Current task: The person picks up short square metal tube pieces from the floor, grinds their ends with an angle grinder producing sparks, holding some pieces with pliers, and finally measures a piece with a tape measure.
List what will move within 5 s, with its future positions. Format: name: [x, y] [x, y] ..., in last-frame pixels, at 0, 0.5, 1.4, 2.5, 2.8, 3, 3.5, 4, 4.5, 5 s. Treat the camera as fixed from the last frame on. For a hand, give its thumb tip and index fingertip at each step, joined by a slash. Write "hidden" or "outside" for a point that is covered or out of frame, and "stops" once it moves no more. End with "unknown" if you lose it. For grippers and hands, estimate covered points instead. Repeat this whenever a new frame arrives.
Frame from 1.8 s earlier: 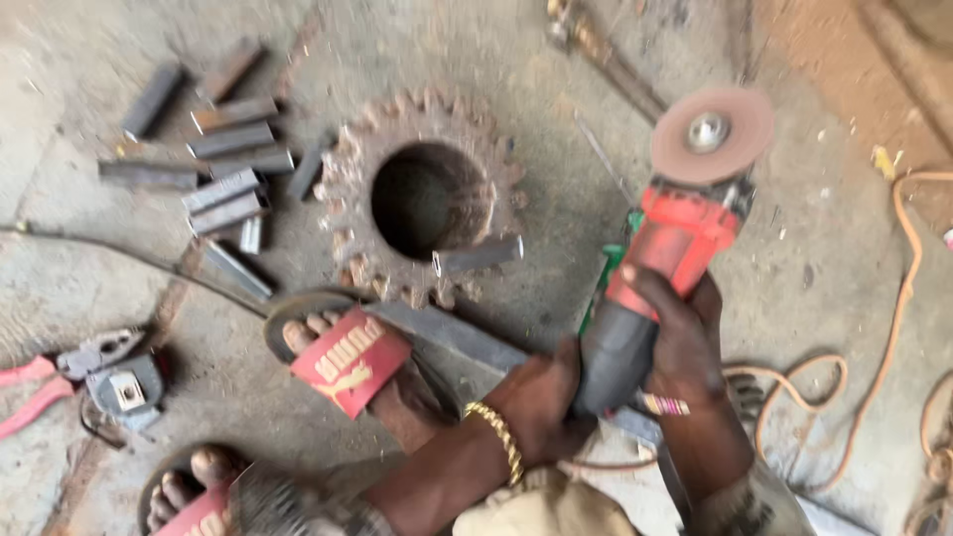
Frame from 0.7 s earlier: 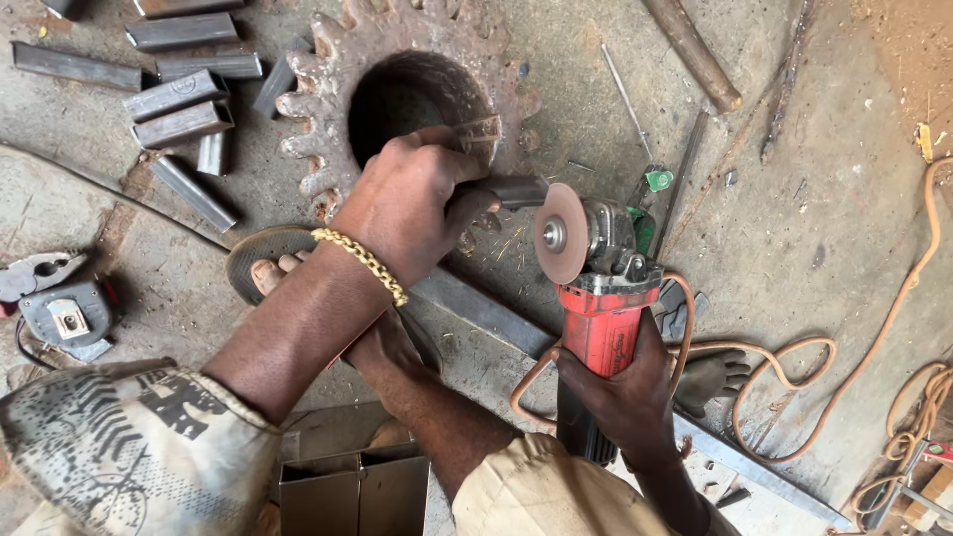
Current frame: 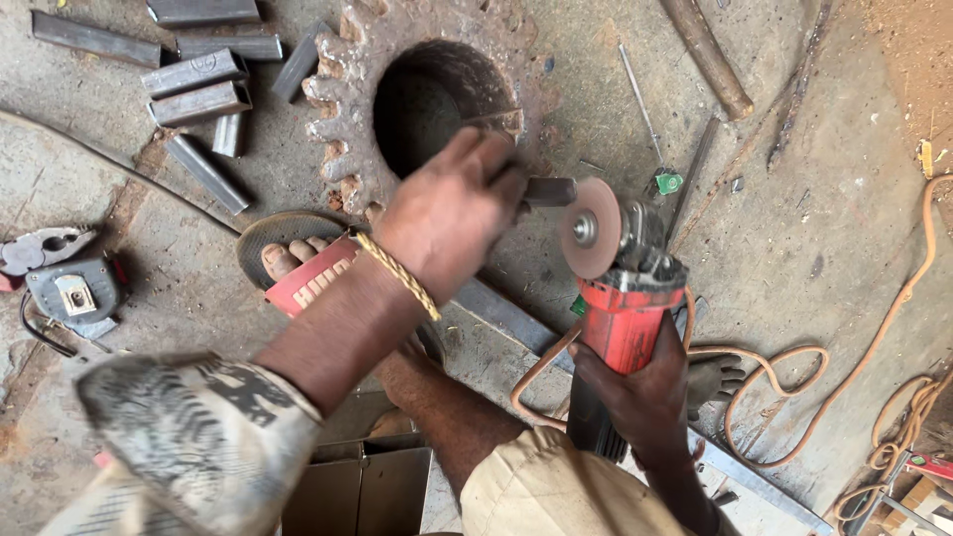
red angle grinder: [622, 320] [615, 326] [624, 321] [609, 338] [611, 326] [616, 324] [611, 325] [598, 315] [616, 317] [629, 311]
left hand: [502, 207]/[518, 182] [504, 223]/[527, 174] [507, 227]/[527, 179] [487, 224]/[522, 176] [479, 238]/[523, 174] [481, 238]/[523, 173] [491, 225]/[524, 171] [497, 220]/[529, 166] [494, 226]/[530, 156] [497, 219]/[535, 159]
right hand: [574, 351]/[609, 306] [569, 355]/[611, 309] [579, 352]/[613, 308] [565, 367]/[600, 321] [564, 360]/[607, 308] [568, 356]/[609, 304] [567, 362]/[602, 316] [559, 355]/[594, 310] [571, 354]/[612, 303] [586, 354]/[628, 302]

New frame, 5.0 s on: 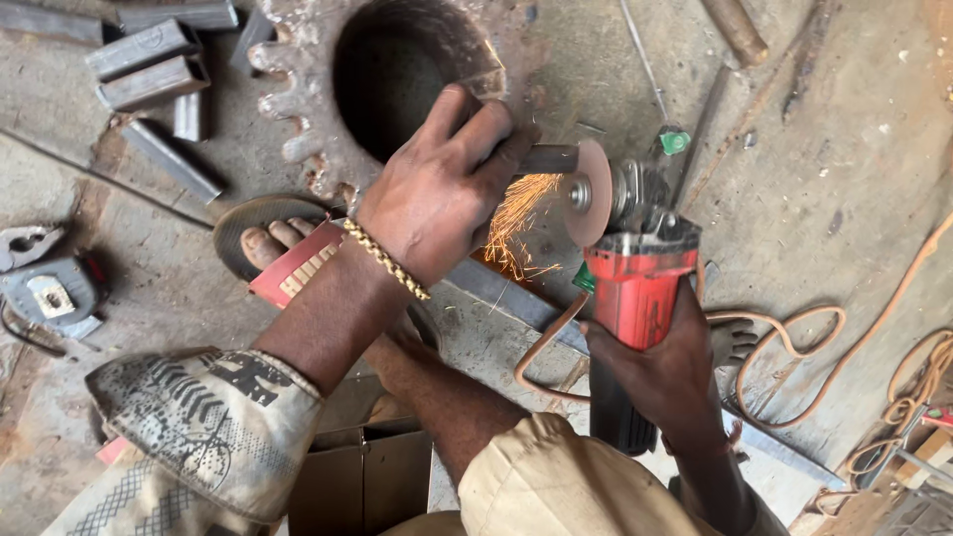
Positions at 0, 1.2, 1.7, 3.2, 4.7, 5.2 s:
red angle grinder: [636, 289] [612, 310] [575, 298] [621, 294] [626, 318] [613, 312]
short square metal tube: [536, 158] [503, 154] [473, 157] [527, 163] stops
left hand: [487, 195]/[526, 126] [467, 186]/[496, 138] [442, 162]/[439, 138] [469, 203]/[501, 137] [477, 194]/[524, 164] [474, 202]/[509, 143]
right hand: [590, 336]/[635, 279] [566, 344]/[607, 283] [538, 339]/[590, 286] [574, 328]/[619, 275] [583, 355]/[616, 314] [567, 354]/[604, 305]

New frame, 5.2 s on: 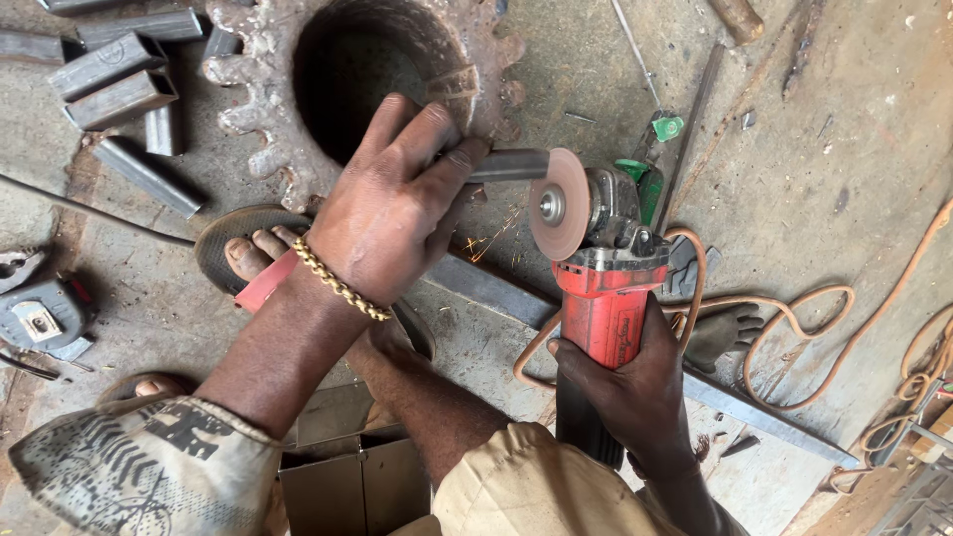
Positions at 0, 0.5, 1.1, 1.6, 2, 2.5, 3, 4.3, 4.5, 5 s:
red angle grinder: [603, 305] [616, 293] [625, 312] [679, 321] [661, 295] [633, 329] [648, 298] [636, 263] [629, 272] [634, 305]
short square metal tube: [500, 165] [503, 164] [508, 164] [497, 163] [499, 164] [502, 157] [496, 146] [498, 112] stops
left hand: [453, 202]/[483, 140] [455, 215]/[482, 134] [467, 205]/[484, 146] [464, 188]/[480, 125] [457, 191]/[479, 133] [460, 185]/[481, 124] [451, 171]/[469, 113] [483, 109]/[458, 91] [484, 110]/[458, 92] [480, 86]/[456, 78]
right hand: [557, 350]/[594, 299] [569, 339]/[608, 279] [590, 370]/[615, 319] [656, 357]/[646, 298] [616, 327]/[672, 258] [580, 351]/[645, 275] [595, 325]/[653, 257] [585, 297]/[644, 222] [581, 307]/[633, 230] [580, 322]/[636, 253]

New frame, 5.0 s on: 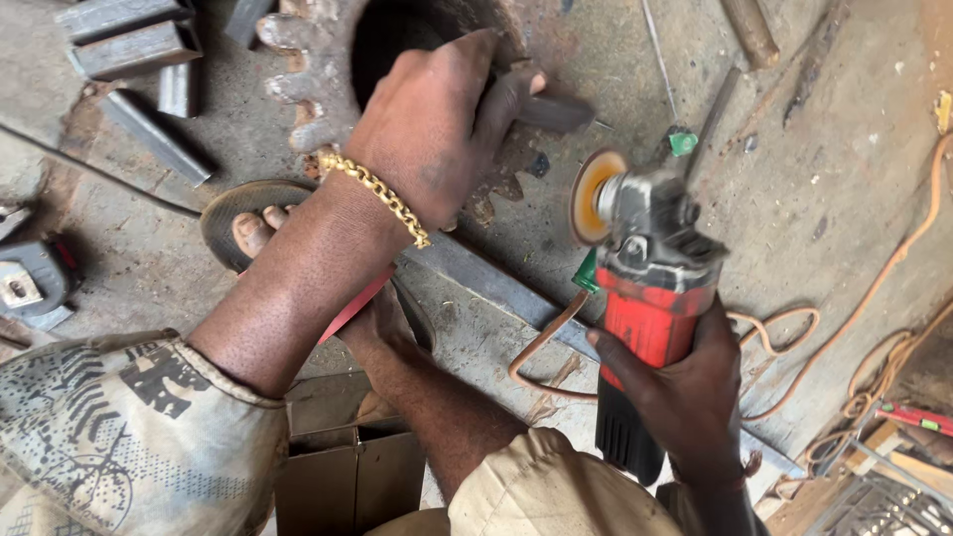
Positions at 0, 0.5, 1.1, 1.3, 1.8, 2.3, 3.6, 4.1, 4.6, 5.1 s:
red angle grinder: [651, 316] [648, 286] [646, 306] [646, 301] [624, 304] [619, 301] [629, 288] [635, 287] [632, 263] [636, 211]
short square metal tube: [545, 112] [545, 107] [555, 119] [554, 118] [549, 122] [551, 123] [432, 62] [525, 161] [501, 162] [477, 163]
left hand: [531, 82]/[502, 71] [539, 71]/[480, 97] [540, 94]/[488, 104] [548, 109]/[490, 104] [540, 125]/[501, 108] [540, 128]/[511, 98] [427, 107]/outside [496, 196]/[522, 165] [549, 263]/[565, 236] [606, 386]/[604, 377]
right hand: [596, 328]/[655, 265] [598, 316]/[656, 249] [635, 344]/[611, 289] [657, 332]/[604, 282] [634, 336]/[587, 290] [627, 331]/[586, 293] [647, 316]/[589, 274] [666, 312]/[604, 254] [673, 273]/[615, 227] [642, 203]/[591, 187]

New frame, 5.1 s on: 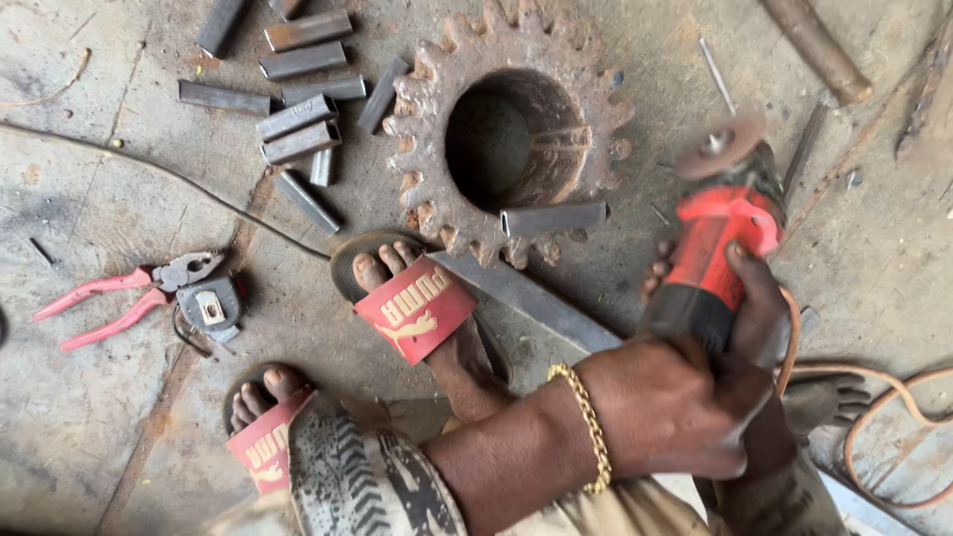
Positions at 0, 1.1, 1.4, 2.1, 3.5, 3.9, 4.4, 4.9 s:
red angle grinder: [718, 253] [617, 226] [633, 218] [646, 191] stops
short square metal tube: [554, 219] [554, 219] [554, 219] [569, 221] [511, 259] [499, 276] [514, 287] [513, 281]
red-handled pliers: [146, 287] [146, 287] [146, 287] [104, 273] [370, 302] [362, 318] [366, 326] [383, 314]
left hand: [691, 430]/[688, 420] [87, 262]/[77, 202] [104, 274]/[95, 201] [167, 279]/[200, 249] [300, 342]/[364, 280] [305, 364]/[357, 319] [337, 376]/[411, 313] [306, 355]/[387, 262]
right hand: [726, 245]/[672, 231] [601, 221]/[589, 224] [611, 251]/[630, 231] [577, 236]/[580, 204] [513, 256]/[534, 208] [506, 267]/[520, 226] [522, 287]/[537, 225] [530, 284]/[554, 222]

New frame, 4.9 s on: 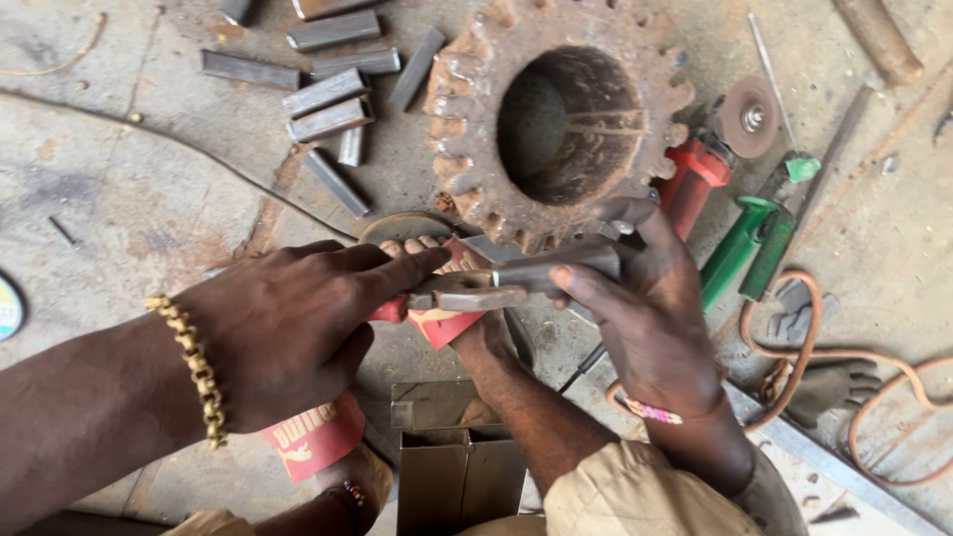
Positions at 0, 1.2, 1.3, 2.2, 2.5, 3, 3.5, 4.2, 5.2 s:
red angle grinder: [691, 182] [679, 204] [675, 215] [811, 226] [823, 265] [746, 333] [738, 340] [734, 328] [734, 331]
short square metal tube: [554, 268] [534, 206] [531, 198] [703, 160] [639, 199] [570, 177] [626, 201] stops
red-handled pliers: [417, 298] [396, 218] [394, 228] [616, 285] [478, 237] [440, 204] [503, 223] [508, 220] [512, 220]
left hand: [347, 341]/[422, 246] [365, 238]/[377, 178] [353, 266]/[368, 212] [624, 358]/[613, 295] [457, 279]/[453, 230] [432, 223]/[388, 176] [488, 219]/[444, 199] [498, 229]/[463, 186] [500, 222]/[465, 188]
right hand: [572, 271]/[596, 208] [688, 209]/[653, 201] [675, 215]/[648, 221] [785, 230]/[796, 207] [738, 276]/[781, 238] [692, 358]/[735, 310] [681, 367]/[723, 321] [677, 358]/[726, 303] [680, 358]/[729, 306]

